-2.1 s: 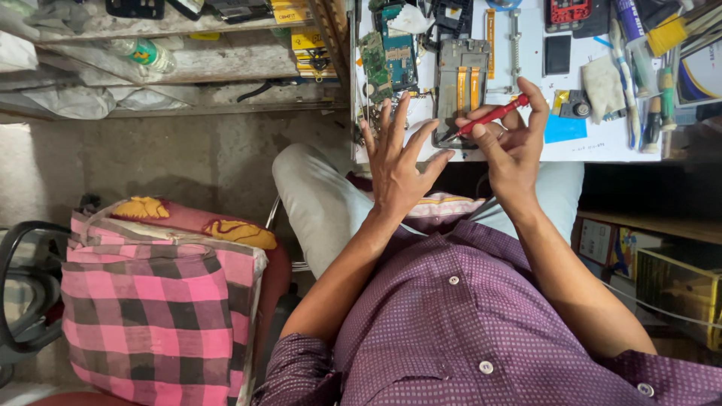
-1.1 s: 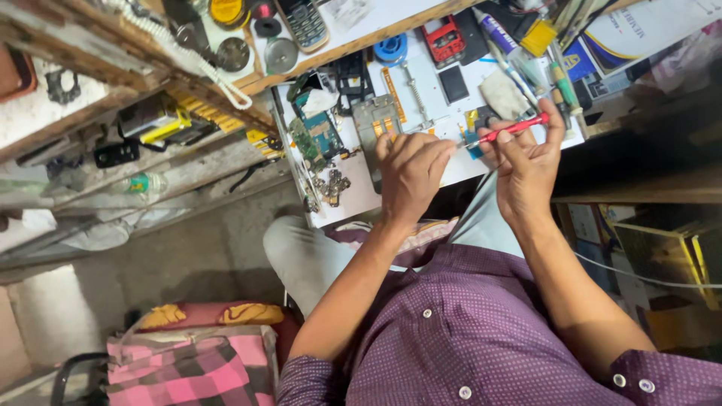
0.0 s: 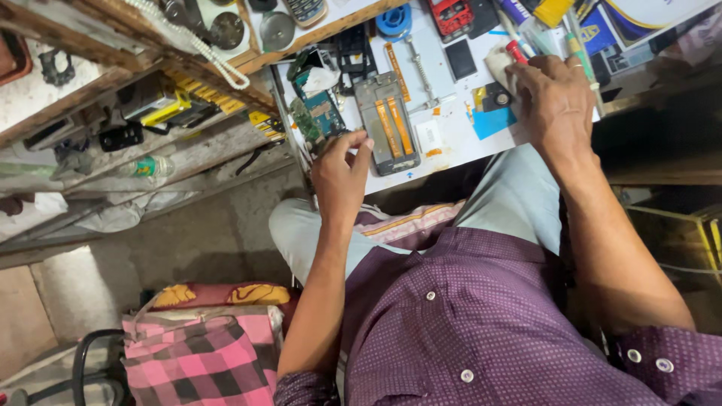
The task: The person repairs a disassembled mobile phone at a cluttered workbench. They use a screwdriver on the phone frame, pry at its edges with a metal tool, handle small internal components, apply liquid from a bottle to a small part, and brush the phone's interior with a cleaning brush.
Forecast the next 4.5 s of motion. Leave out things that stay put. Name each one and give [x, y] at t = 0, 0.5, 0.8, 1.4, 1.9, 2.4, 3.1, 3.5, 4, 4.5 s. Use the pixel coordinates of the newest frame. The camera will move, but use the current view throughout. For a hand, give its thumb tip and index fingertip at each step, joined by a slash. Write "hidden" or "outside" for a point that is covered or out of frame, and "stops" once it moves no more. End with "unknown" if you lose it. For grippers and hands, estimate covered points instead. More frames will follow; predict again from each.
grey smartphone frame: [387, 123] [382, 124] [381, 124] [379, 122] [382, 151] [386, 153] [391, 146] [368, 134] [354, 121] [332, 113]
small black speaker module: [397, 165] [393, 167] [394, 165] [420, 149] [426, 154] [426, 153] [429, 134] [431, 127] [441, 115] [444, 115]
orange flex cable: [399, 126] [395, 127] [395, 126] [393, 116] [392, 140] [397, 139] [398, 128] [375, 119] [364, 110] [346, 110]
orange flex cable with white print: [388, 130] [383, 131] [384, 130] [386, 129] [390, 154] [395, 154] [399, 142] [376, 134] [361, 124] [339, 123]
left hand: [370, 142]/[364, 135] [371, 139]/[358, 135] [378, 137]/[350, 123] [391, 151]/[366, 122] [411, 178]/[383, 116] [415, 177]/[390, 120] [417, 163]/[395, 113] [403, 155]/[369, 99] [371, 144]/[362, 119] [330, 140]/[327, 115]
right hand: [530, 93]/[514, 71] [426, 171]/[420, 157] [418, 167]/[413, 156] [437, 137]/[428, 119] [436, 137]/[426, 127] [432, 134]/[425, 123] [433, 117]/[417, 101] [439, 109]/[417, 99] [454, 95]/[442, 85] [459, 107]/[455, 86]

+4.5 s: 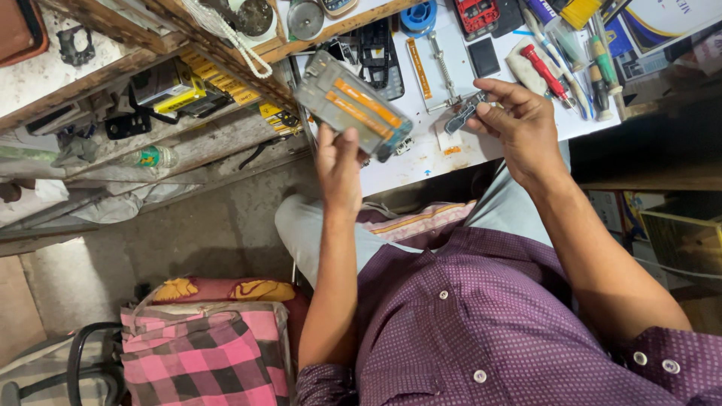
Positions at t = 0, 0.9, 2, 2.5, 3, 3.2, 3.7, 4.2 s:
grey smartphone frame: [353, 106] [301, 136] [309, 135] stops
small black speaker module: [465, 113] [385, 149] [375, 143] stops
orange flex cable: [368, 104] [314, 139] [325, 137] stops
orange flex cable with white print: [360, 116] [304, 146] [313, 145] stops
black phone housing: [376, 54] [376, 54] [378, 57] [374, 53] [374, 43] [376, 40] [368, 39] [348, 37]
left hand: [348, 133]/[345, 108] [285, 156]/[285, 131] [294, 153]/[293, 127] stops
right hand: [480, 106]/[476, 85] [397, 159]/[396, 154] [389, 101]/[391, 79] [387, 84]/[386, 69] [384, 60]/[385, 48] [385, 57]/[389, 48] [384, 48]/[377, 41] [361, 49]/[340, 39]

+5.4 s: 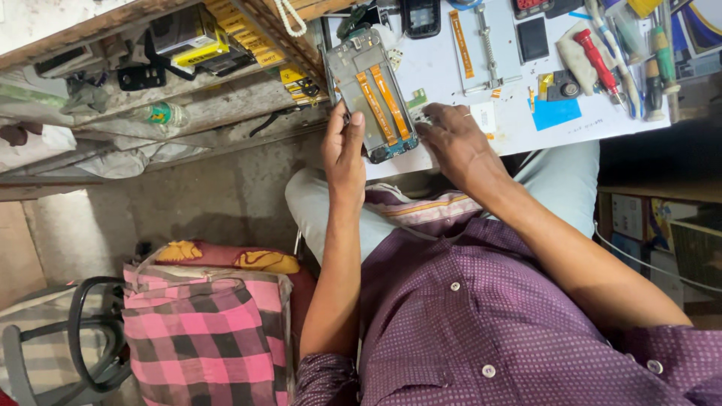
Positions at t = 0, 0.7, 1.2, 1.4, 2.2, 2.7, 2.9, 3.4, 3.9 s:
grey smartphone frame: [371, 97] [429, 78] [426, 70] [432, 70] [442, 99] [450, 108] [451, 108] [453, 119] [458, 121]
orange flex cable: [390, 103] [447, 88] [447, 75] [452, 71] [454, 96] hidden hidden hidden [467, 109]
orange flex cable with white print: [377, 108] [432, 92] [431, 83] [439, 82] [454, 106] hidden hidden hidden hidden
left hand: [356, 116]/[356, 92] [414, 99]/[412, 75] [432, 110]/[414, 76] [441, 113]/[425, 83] [474, 115]/[471, 106] [480, 118]/[481, 111] [482, 116]/[481, 109] [479, 122]/[476, 117] [480, 121]/[473, 104]
right hand: [426, 142]/[417, 127] [466, 118]/[461, 93] [470, 120]/[467, 86] [463, 120]/[471, 84] [484, 120]/[483, 96] [481, 130]/[477, 109] [482, 130]/[478, 106] [479, 138]/[478, 112] [486, 132]/[479, 107]

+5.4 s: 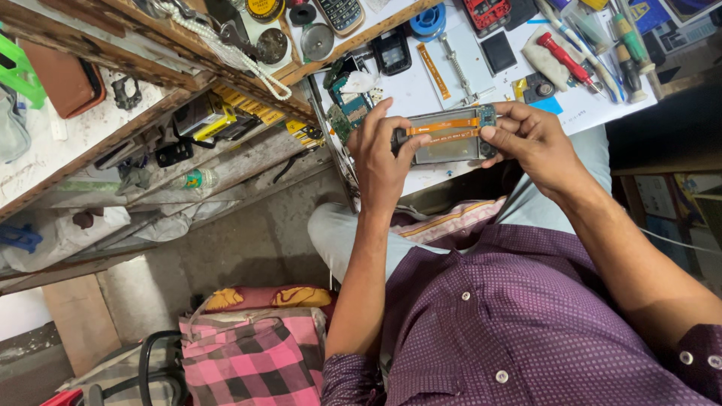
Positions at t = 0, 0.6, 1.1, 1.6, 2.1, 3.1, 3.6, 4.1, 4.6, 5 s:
grey smartphone frame: [444, 135] [441, 137] [438, 138] [440, 135] [491, 101] [471, 105] [446, 117] [450, 106] [412, 131] [363, 138]
orange flex cable: [444, 125] [439, 121] [441, 126] [453, 134] [394, 92] [398, 74] stops
orange flex cable with white print: [450, 138] [449, 140] [448, 139] [443, 139] [494, 101] [474, 109] [455, 128] [455, 111] [418, 139] [371, 145]
left hand: [427, 138]/[405, 127] [421, 143]/[411, 143] [419, 141]/[409, 143] [419, 135]/[417, 124] [356, 95]/[354, 85] [432, 109]/[431, 94] [475, 142]/[478, 130] [408, 135]/[383, 134] [438, 167]/[421, 138] [395, 169]/[374, 145]
right hand: [488, 130]/[478, 113] [485, 132]/[475, 117] [484, 132]/[474, 117] [485, 131]/[476, 113] [542, 99]/[537, 86] [517, 128]/[520, 93] [488, 150]/[486, 104] [493, 138]/[499, 95] [453, 170]/[460, 129] [507, 151]/[504, 143]

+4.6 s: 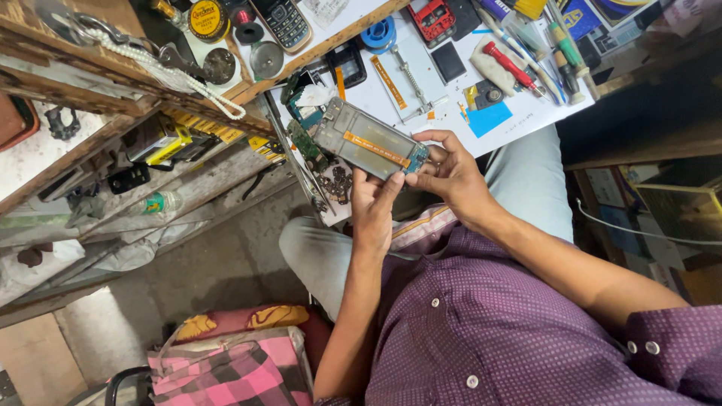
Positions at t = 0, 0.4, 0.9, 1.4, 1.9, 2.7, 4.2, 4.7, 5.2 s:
grey smartphone frame: [369, 142] [322, 152] [296, 169] [305, 165] [322, 162] [335, 160] [365, 144] stops
orange flex cable with white print: [376, 150] [331, 158] [304, 174] [313, 172] [330, 171] [343, 169] [371, 152] stops
thin metal pry tool: hidden hidden hidden [551, 69] [551, 69] [556, 100] [487, 141] [482, 146] [481, 146]
left hand: [397, 176]/[379, 148] [356, 181]/[334, 158] [331, 193]/[310, 173] [338, 191]/[319, 170] [354, 192]/[335, 168] [365, 191]/[348, 166] [392, 172]/[375, 147] stops
right hand: [412, 178]/[415, 137] [462, 156]/[459, 148] [537, 125]/[543, 106] [538, 122]/[543, 102] [552, 106]/[550, 92] [566, 133]/[578, 128] [444, 151]/[442, 148] [441, 155]/[437, 149] [441, 155]/[437, 152]

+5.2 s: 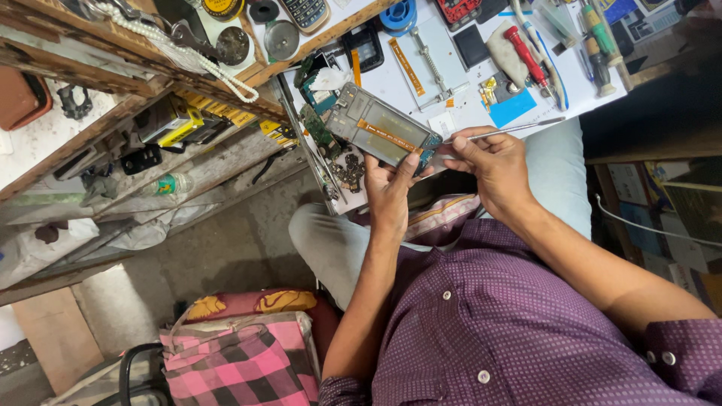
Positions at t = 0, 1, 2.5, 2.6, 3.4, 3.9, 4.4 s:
grey smartphone frame: [384, 127] [362, 130] [374, 123] [375, 121] [313, 148] [309, 157] [330, 148]
orange flex cable with white print: [390, 136] [370, 136] [386, 130] [386, 128] [409, 94] [379, 85] [366, 78]
thin metal pry tool: [503, 131] [525, 94] [525, 70] stops
left hand: [412, 155]/[391, 132] [393, 154]/[373, 136] [399, 155]/[383, 130] [400, 153]/[386, 130] [334, 174]/[326, 155] [329, 182]/[319, 163] [349, 173]/[340, 155]
right hand: [460, 140]/[456, 136] [500, 118]/[499, 108] [411, 152]/[414, 134] [411, 152]/[415, 135] [436, 115]/[438, 108] [402, 109]/[398, 103] [367, 72]/[362, 68]

